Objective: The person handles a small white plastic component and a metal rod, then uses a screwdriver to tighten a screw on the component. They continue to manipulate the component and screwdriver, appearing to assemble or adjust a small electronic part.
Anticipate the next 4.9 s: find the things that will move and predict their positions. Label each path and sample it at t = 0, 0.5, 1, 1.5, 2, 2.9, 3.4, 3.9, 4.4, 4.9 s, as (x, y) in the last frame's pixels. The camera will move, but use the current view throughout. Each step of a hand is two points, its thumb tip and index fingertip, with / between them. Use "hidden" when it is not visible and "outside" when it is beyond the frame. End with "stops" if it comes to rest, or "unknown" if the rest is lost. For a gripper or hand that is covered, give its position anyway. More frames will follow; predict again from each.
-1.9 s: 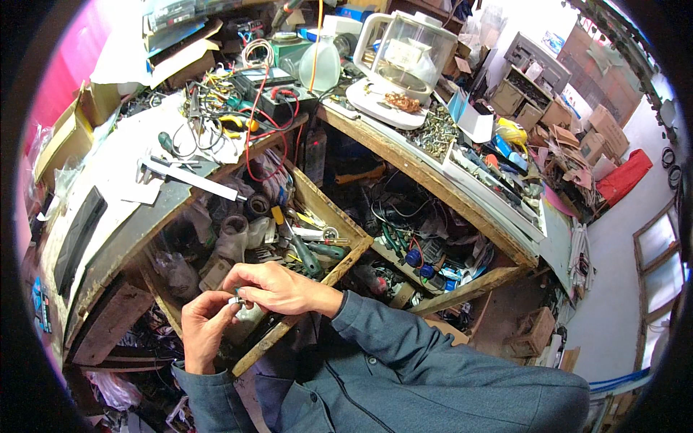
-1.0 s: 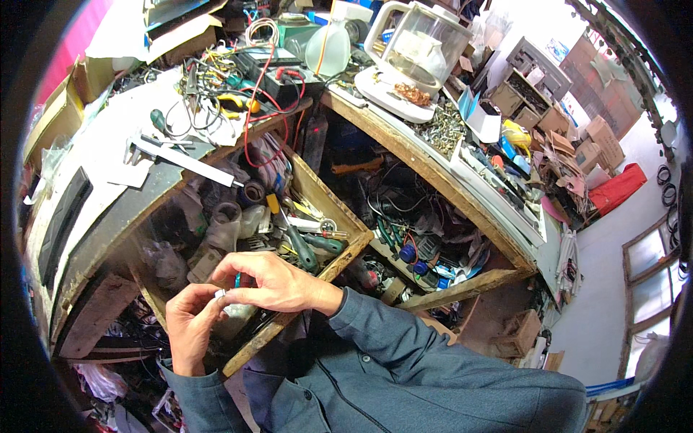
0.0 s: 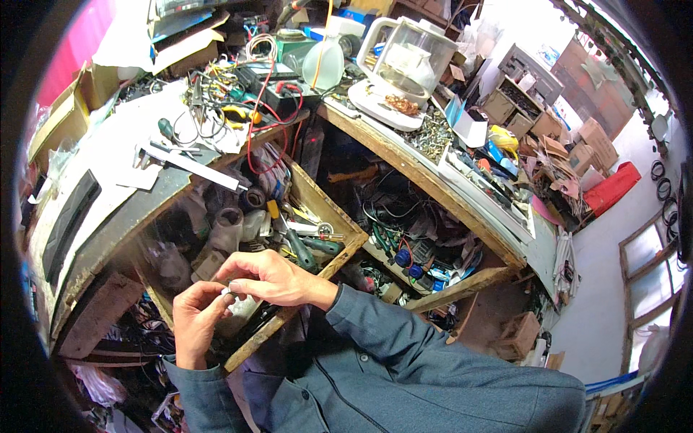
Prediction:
right hand: (233, 291)/(224, 280) (234, 298)/(227, 283) (235, 294)/(229, 279) (234, 293)/(230, 281) (235, 289)/(230, 282) (228, 290)/(235, 290) (228, 287)/(237, 284) (233, 282)/(236, 277) (237, 284)/(238, 287) (267, 257)/(265, 250)

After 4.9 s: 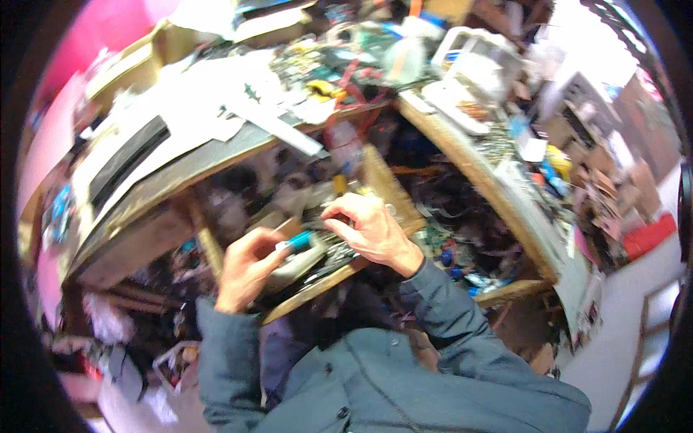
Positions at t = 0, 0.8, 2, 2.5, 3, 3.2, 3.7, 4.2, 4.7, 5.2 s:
small white plastic component: (281, 246) (277, 241) (291, 248) (288, 249) (290, 247) (287, 247) (286, 232) (275, 223) (261, 218) (256, 221)
small metal screw: hidden hidden (295, 248) (292, 250) (295, 246) (293, 244) (275, 187) (264, 158) (253, 132) (253, 132)
left hand: (287, 251)/(284, 242) (283, 245)/(279, 239) (293, 255)/(294, 248) (293, 257)/(293, 247) (293, 256)/(293, 245) (291, 254)/(292, 244) (283, 238)/(284, 229) (268, 226)/(269, 222) (260, 224)/(262, 217) (257, 226)/(258, 221)
right hand: (332, 222)/(331, 215) (500, 137)/(500, 136) (304, 248)/(298, 239) (303, 246)/(297, 239) (303, 247)/(297, 238) (304, 246)/(298, 236) (289, 191)/(287, 185) (260, 135)/(254, 123) (264, 192)/(276, 215) (265, 214)/(271, 223)

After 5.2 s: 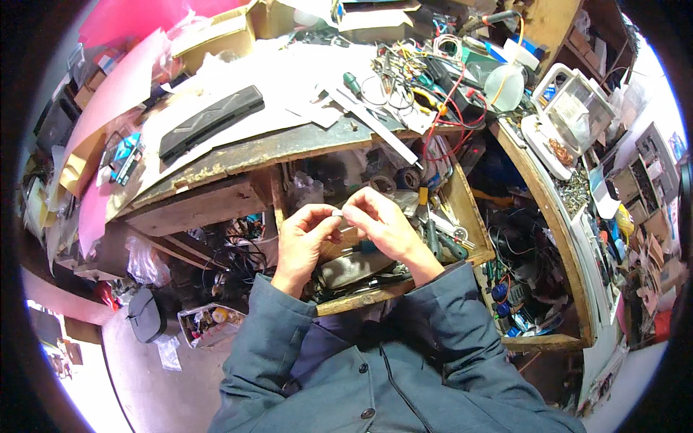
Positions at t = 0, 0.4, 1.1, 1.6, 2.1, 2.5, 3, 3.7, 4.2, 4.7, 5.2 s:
small metal screw: (354, 127) (354, 127) (354, 127) (354, 127) (354, 127) (354, 127) (351, 131) (335, 209) (335, 210) (338, 210) hidden
right hand: (349, 209)/(351, 218) (351, 212)/(352, 218) (351, 227)/(355, 225) (353, 212)/(355, 223) (353, 211)/(354, 222) (375, 195)/(375, 205) (363, 128)/(366, 130) (344, 209)/(343, 199) (343, 213)/(342, 203) (346, 206)/(347, 199) (341, 202)/(343, 199)

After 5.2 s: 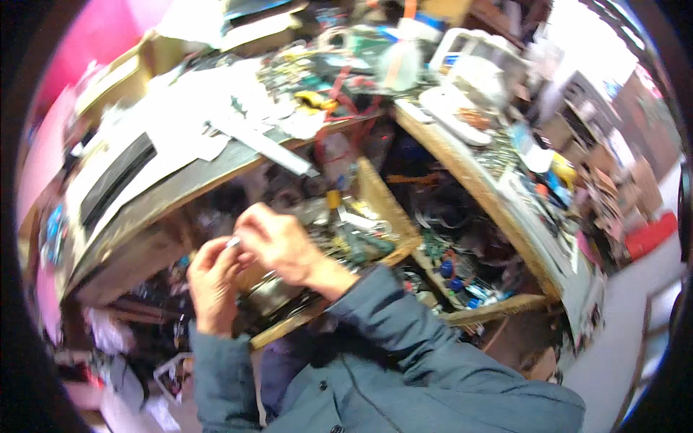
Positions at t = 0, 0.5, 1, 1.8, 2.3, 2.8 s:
left hand: (232, 246)/(234, 240) (214, 243)/(231, 238) (224, 245)/(241, 252) (225, 246)/(241, 259) stops
right hand: (244, 231)/(247, 227) (241, 239)/(256, 241) (242, 238)/(251, 240) (245, 243)/(241, 236) stops

